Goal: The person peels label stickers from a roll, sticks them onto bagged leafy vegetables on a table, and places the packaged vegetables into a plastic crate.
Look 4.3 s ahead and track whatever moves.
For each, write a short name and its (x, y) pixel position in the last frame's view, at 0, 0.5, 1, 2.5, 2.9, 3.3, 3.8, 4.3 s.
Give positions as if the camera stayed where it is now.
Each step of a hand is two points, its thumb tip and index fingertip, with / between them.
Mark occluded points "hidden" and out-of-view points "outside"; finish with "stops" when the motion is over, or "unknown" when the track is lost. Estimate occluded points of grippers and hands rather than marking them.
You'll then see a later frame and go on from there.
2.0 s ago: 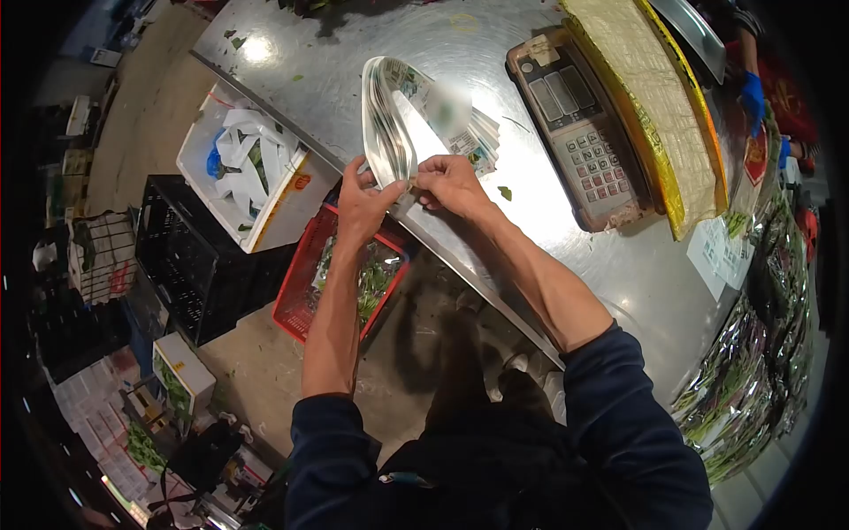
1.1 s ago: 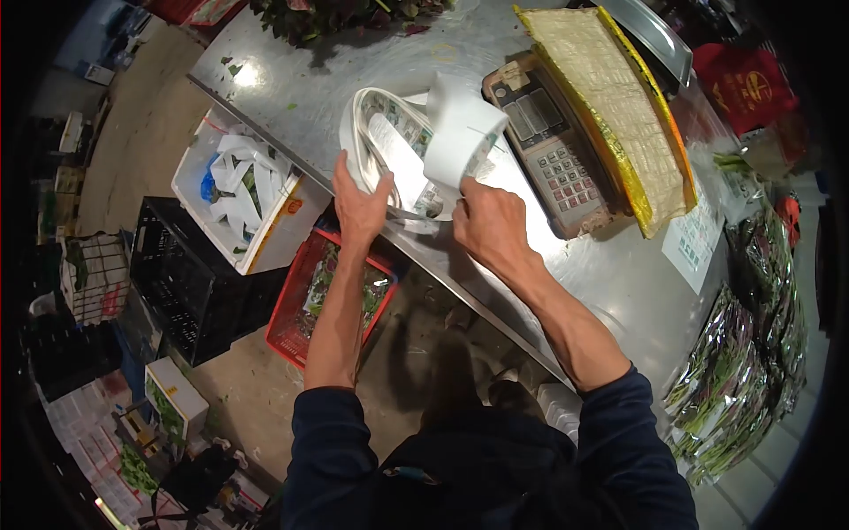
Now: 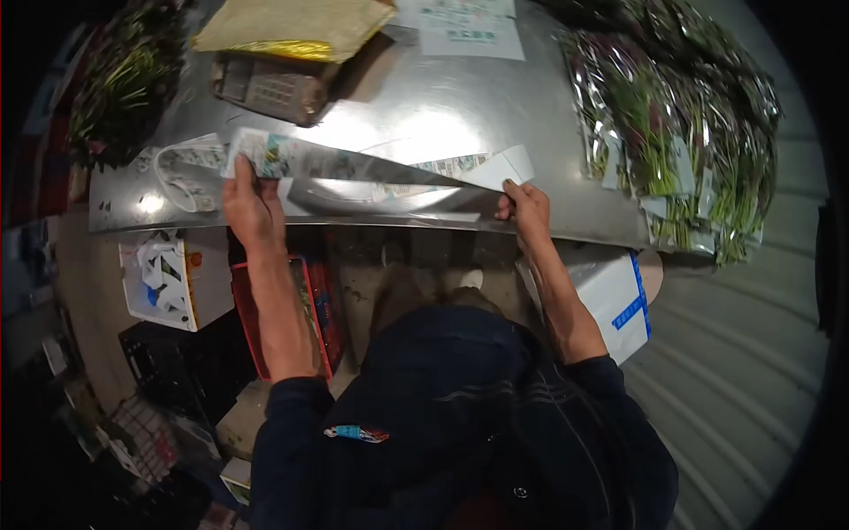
long strip of label stickers: (378, 170) (480, 144) (642, 134) (515, 308) (687, 326) (667, 288) (673, 227) (671, 243)
printed label sticker: hidden hidden hidden hidden hidden hidden (685, 201) (674, 223)
left hand: (238, 161)/(248, 149) (362, 30)/(368, 11) unknown
right hand: (506, 183)/(506, 196) (538, 211)/(569, 179) (568, 204)/(557, 185) (649, 331)/(648, 316) (715, 316)/(717, 309) (712, 298)/(711, 283) (691, 208)/(700, 176) (679, 216)/(682, 193)

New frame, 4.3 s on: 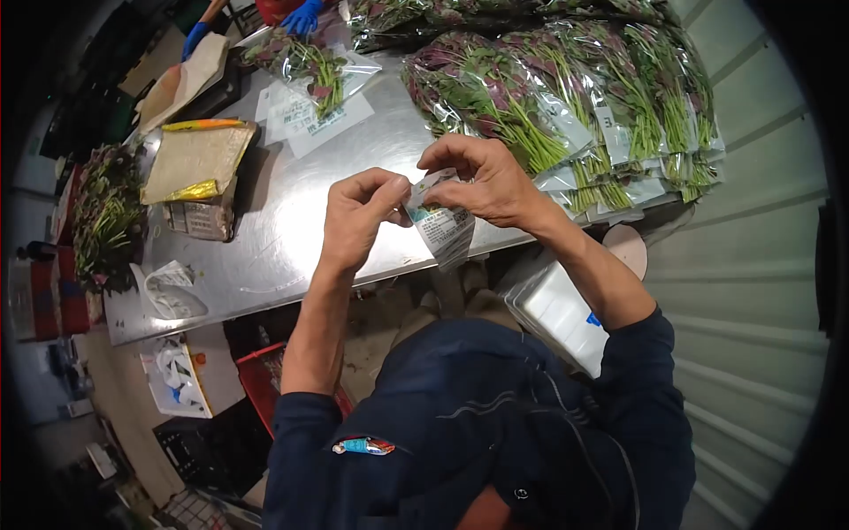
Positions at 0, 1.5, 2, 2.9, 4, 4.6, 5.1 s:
long strip of label stickers: (444, 228) (463, 206) (451, 193) (437, 177) (432, 201) (396, 217) (386, 237)
printed label sticker: (435, 205) (451, 183) (439, 169) (428, 146) (431, 194) (480, 160) (538, 110)
left hand: (396, 176)/(405, 181) (429, 162)/(434, 175) (416, 159)/(418, 170) (408, 141)/(413, 153) (405, 171)/(432, 164) (341, 184)/(358, 177) (370, 211)/(379, 216)
right hand: (434, 194)/(425, 168) (454, 179)/(447, 164) (436, 165)/(437, 150) (430, 152)/(421, 141) (433, 178)/(432, 168) (499, 156)/(497, 153) (537, 91)/(530, 90)

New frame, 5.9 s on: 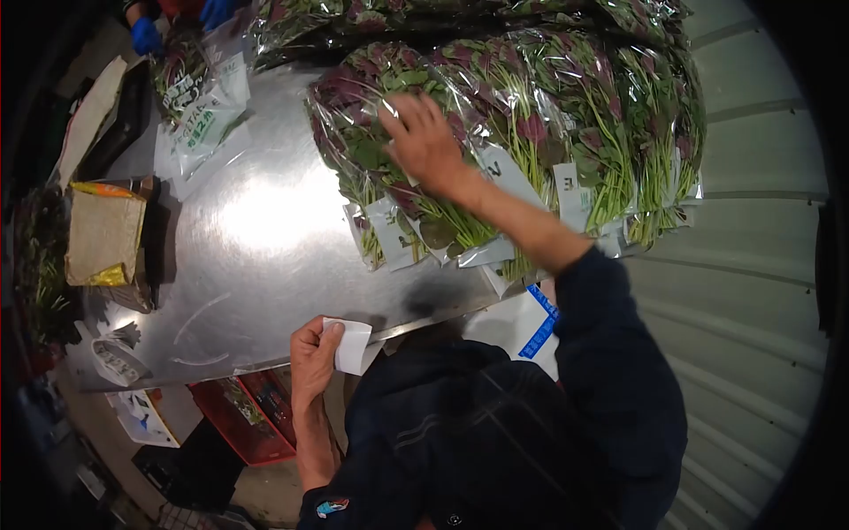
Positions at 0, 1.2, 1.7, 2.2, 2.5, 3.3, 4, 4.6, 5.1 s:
long strip of label stickers: (352, 347) (351, 371) (413, 407) (520, 451) (523, 456) (554, 381) (480, 282) (486, 265) (467, 268)
bag of leafy vegetables: (422, 166) (420, 178) (610, 451) (564, 523) (572, 504) stops
printed label sticker: hidden hidden hidden hidden hidden (542, 380) (473, 307) (482, 287) (463, 289)
left hand: (339, 325)/(346, 331) (358, 344)/(357, 347) (446, 400)/(441, 371) (554, 440)/(542, 422) (565, 438)/(558, 424) (561, 367)/(567, 357) (468, 268)/(473, 279) (474, 236)/(473, 255) (462, 245)/(464, 262)
right hand: (388, 146)/(385, 110) (409, 197)/(408, 190) (578, 499)/(583, 499) (596, 529)/(590, 529) (605, 481)/(608, 478) (544, 391)/(548, 378) (498, 303)/(502, 302) (506, 269)/(509, 263) (491, 277)/(494, 277)

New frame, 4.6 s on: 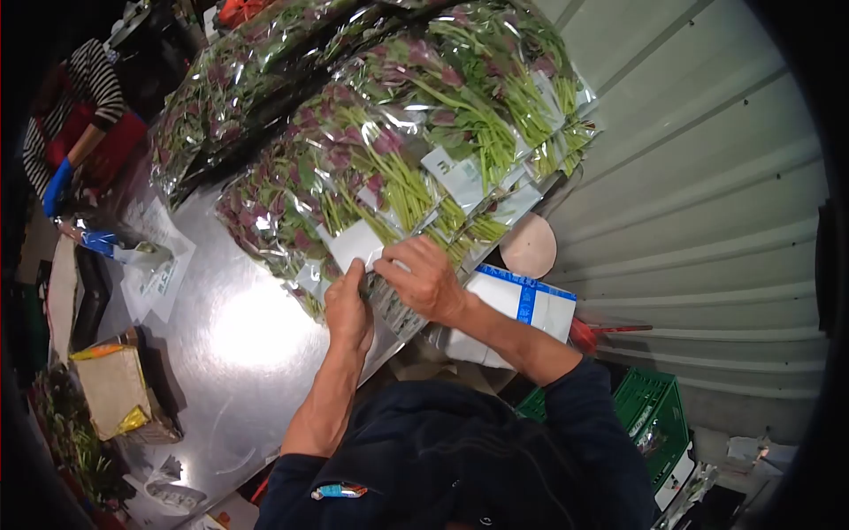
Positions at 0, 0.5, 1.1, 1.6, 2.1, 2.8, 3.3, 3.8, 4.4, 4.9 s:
long strip of label stickers: (375, 276) (367, 286) (325, 356) (378, 337) (379, 347) (357, 333) (319, 342) (361, 333) (507, 365) (570, 393)
bag of leafy vegetables: (497, 77) (497, 77) (497, 77) (497, 77) (497, 77) (497, 77) (484, 63) (515, 132) (653, 398) (642, 435)
printed label sticker: (389, 294) (379, 305) (510, 273) (540, 88) (492, 55) (495, 55) (509, 65) hidden hidden hidden
left hand: (357, 258)/(364, 273) (356, 270)/(366, 283) (281, 351)/(285, 338) (374, 352)/(373, 345) (375, 359)/(373, 354) (348, 339)/(349, 333) (306, 339)/(309, 338) (349, 329)/(352, 321) (516, 359)/(502, 352) (587, 382)/(575, 372)
right hand: (392, 270)/(386, 265) (390, 282)/(388, 281) (519, 274)/(514, 269) (547, 67)/(542, 63) (500, 48)/(502, 31) (497, 103)/(517, 79) (524, 108)/(527, 104) (518, 178)/(522, 170) (642, 421)/(640, 418) (638, 481)/(636, 484)

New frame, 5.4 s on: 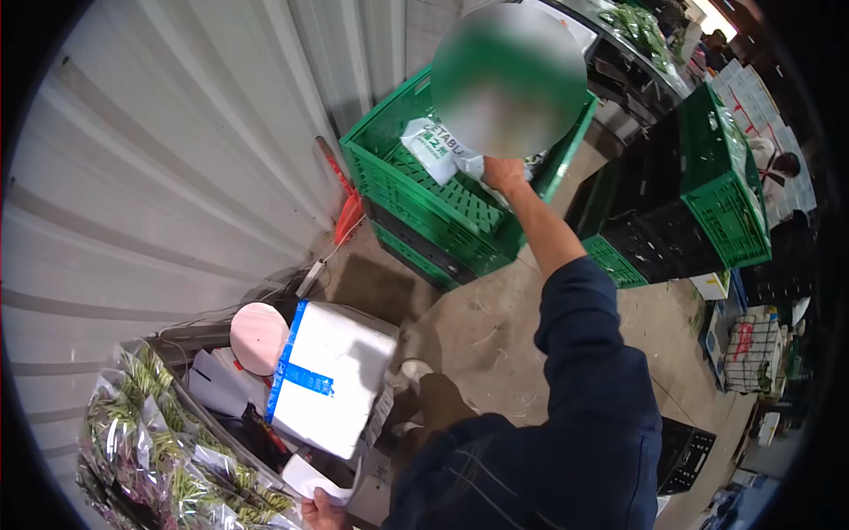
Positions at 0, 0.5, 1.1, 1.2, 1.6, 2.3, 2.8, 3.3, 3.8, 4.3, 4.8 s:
long strip of label stickers: (332, 485) (346, 445) (354, 422) (352, 420) (352, 417) (262, 527) outside outside outside outside outside
bag of leafy vegetables: (444, 139) (444, 139) (443, 116) (441, 115) (461, 148) stops
printed label sticker: hidden hidden hidden hidden hidden (292, 513) outside outside outside (187, 522) (186, 528)
left hand: (319, 491)/(321, 491) (332, 450)/(331, 449) (336, 428)/(339, 432) (337, 424)/(340, 430) (334, 425)/(340, 430) outside/(230, 527) outside outside outside outside outside
right hand: (486, 167)/(492, 157) (473, 185)/(476, 186) (444, 141)/(473, 129) (446, 141)/(467, 119) (434, 148)/(438, 128) (292, 501)/(270, 496) outside outside outside (181, 529)/outside outside

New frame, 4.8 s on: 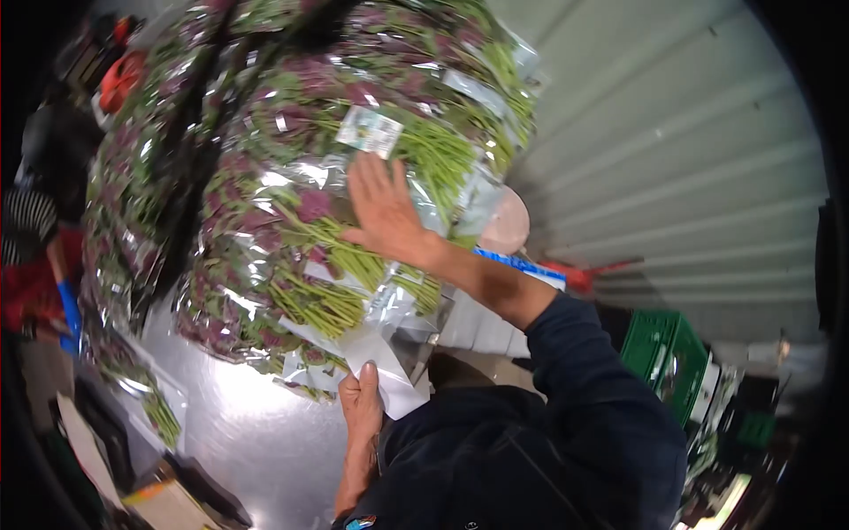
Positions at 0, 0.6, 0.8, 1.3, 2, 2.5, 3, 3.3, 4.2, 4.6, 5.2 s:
long strip of label stickers: (389, 375) (492, 395) (545, 393) (603, 368) (598, 377) (582, 381) (597, 372) (585, 359) (546, 335) (499, 338) (483, 308)
bag of leafy vegetables: (398, 143) (586, 274) (676, 353) (710, 397) (669, 353) (661, 350) (671, 351) (665, 369) stops
left hand: (361, 366)/(372, 376) (492, 366)/(480, 379) (558, 361)/(543, 376) (617, 346)/(606, 347) (608, 356)/(597, 367) (591, 354)/(582, 363) (603, 357)/(594, 368) (589, 354)/(580, 364) (539, 316)/(549, 305) (479, 311)/(492, 311) (462, 296)/(475, 311)
right hand: (344, 225)/(355, 166) (626, 252)/(621, 254) (703, 343)/(697, 341) (719, 405)/(722, 405) (670, 363)/(675, 367) (639, 354)/(639, 360) (658, 351)/(666, 353) (646, 348)/(647, 347) (549, 349)/(548, 320) (517, 325)/(522, 323) (505, 313)/(504, 313)

